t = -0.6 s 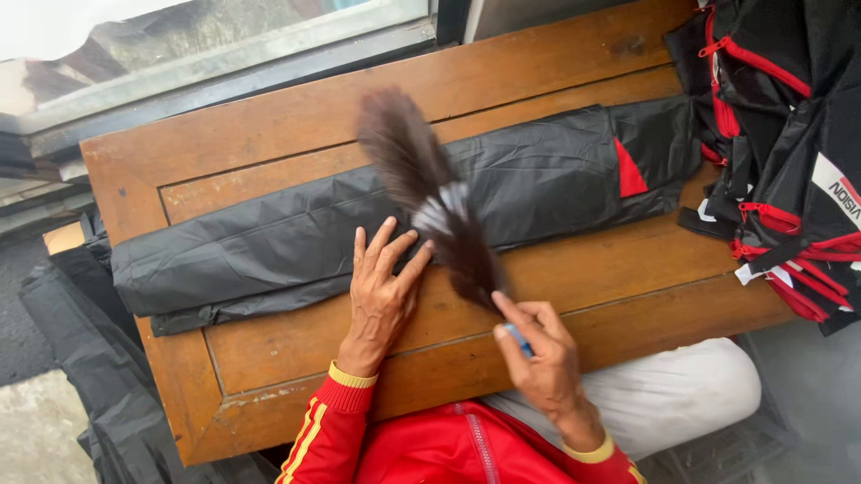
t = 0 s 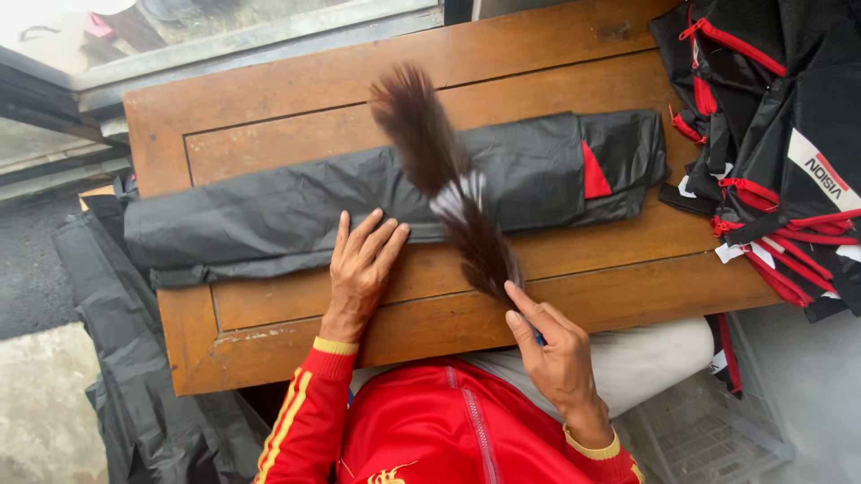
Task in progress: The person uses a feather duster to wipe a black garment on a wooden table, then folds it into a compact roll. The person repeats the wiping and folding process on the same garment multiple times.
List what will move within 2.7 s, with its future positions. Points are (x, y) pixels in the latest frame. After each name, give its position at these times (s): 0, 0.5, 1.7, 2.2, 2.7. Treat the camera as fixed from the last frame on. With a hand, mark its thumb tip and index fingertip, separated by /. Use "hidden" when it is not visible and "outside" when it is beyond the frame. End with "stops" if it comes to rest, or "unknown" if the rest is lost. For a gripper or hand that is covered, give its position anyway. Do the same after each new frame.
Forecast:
brown feather duster with blue handle: (460, 204) (447, 217) (489, 302) (441, 272) (229, 316)
folded black garment with red triangle patch: (397, 196) (397, 196) (406, 182) (428, 190) (428, 196)
left hand: (394, 242)/(405, 229) (394, 253)/(401, 246) (356, 212)/(365, 204) (370, 233)/(380, 231) (373, 250)/(375, 249)
right hand: (519, 313)/(518, 282) (509, 330)/(506, 298) (566, 389)/(556, 356) (505, 363)/(496, 329) (332, 353)/(318, 340)

